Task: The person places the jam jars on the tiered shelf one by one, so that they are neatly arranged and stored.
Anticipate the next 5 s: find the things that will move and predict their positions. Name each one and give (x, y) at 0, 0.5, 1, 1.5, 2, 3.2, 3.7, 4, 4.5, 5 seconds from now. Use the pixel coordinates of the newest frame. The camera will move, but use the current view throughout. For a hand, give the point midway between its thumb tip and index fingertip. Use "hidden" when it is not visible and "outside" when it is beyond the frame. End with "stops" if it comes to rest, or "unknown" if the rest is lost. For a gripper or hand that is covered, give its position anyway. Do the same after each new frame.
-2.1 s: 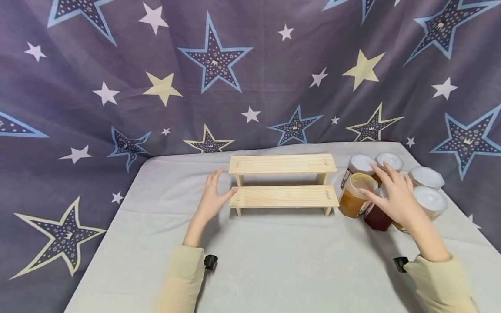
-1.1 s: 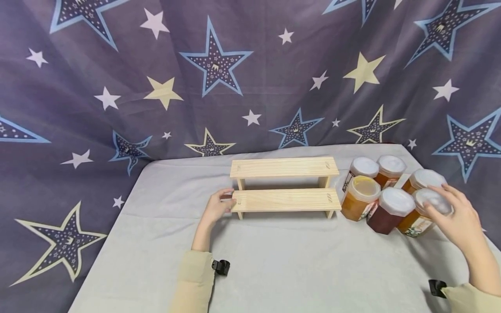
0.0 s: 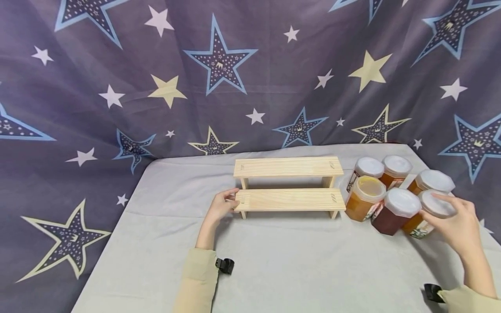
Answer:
amber jam jar with white lid and floral label: (427, 215) (430, 215) (442, 206) (450, 195) (453, 181) (377, 161) (347, 156) (331, 156) (306, 153) (280, 151)
right hand: (423, 203) (425, 203) (437, 191) (445, 179) (448, 165) (370, 146) (340, 144) (324, 143) (296, 141) (268, 139)

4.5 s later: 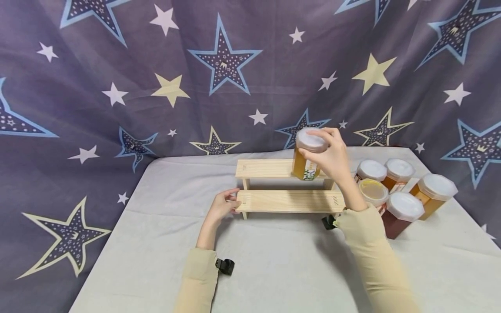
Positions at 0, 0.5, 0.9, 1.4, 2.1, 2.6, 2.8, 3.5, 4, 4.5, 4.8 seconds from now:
amber jam jar with white lid and floral label: (309, 155) (283, 152) (271, 151) (262, 152) stops
right hand: (299, 142) (272, 140) (259, 139) (249, 140) (246, 140) (257, 143) (263, 147) (286, 163) (308, 173) (336, 179) (355, 182)

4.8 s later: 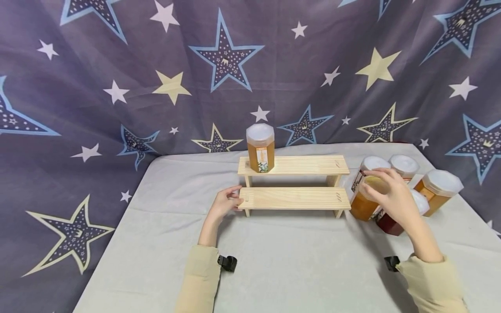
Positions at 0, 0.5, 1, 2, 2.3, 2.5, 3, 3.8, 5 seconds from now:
dark red jam jar with white lid: (398, 215) (398, 215) (398, 215) (400, 214) (399, 214) (399, 212) (405, 204) (414, 191) (407, 170)
right hand: (358, 179) (381, 186) (390, 195) (394, 199) (392, 200) (394, 198) (400, 190) (409, 175) (400, 154)

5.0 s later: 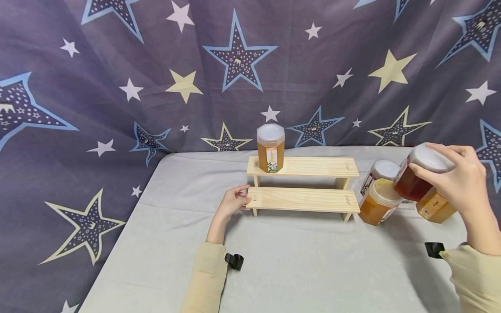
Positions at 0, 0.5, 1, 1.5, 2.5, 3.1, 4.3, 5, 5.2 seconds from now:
dark red jam jar with white lid: (422, 173) (397, 168) (369, 160) (345, 157) (310, 150) (302, 151) stops
right hand: (414, 158) (388, 150) (358, 146) (334, 142) (297, 135) (290, 137) (337, 165) (358, 177) (362, 180)

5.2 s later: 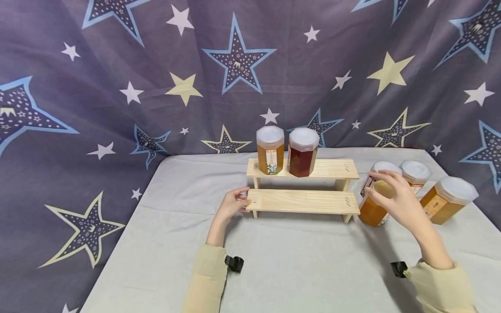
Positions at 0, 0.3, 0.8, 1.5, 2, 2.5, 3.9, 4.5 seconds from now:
orange jam jar with yellowish lid: (377, 205) (377, 205) (377, 205) (379, 203) (380, 203) (381, 202) (375, 180) (362, 168)
right hand: (362, 181) (367, 185) (373, 189) (374, 191) (373, 193) (372, 193) (372, 168) (358, 156)

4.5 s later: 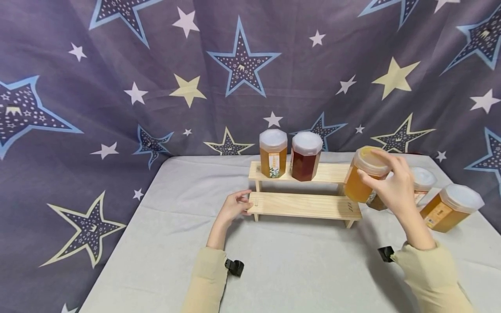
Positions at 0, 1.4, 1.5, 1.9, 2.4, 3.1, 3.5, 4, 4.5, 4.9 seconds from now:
orange jam jar with yellowish lid: (366, 175) (339, 157) stops
right hand: (361, 162) (333, 144) (332, 144) (331, 144) (337, 147) (356, 155) (367, 162) (393, 171) (424, 180) (439, 186)

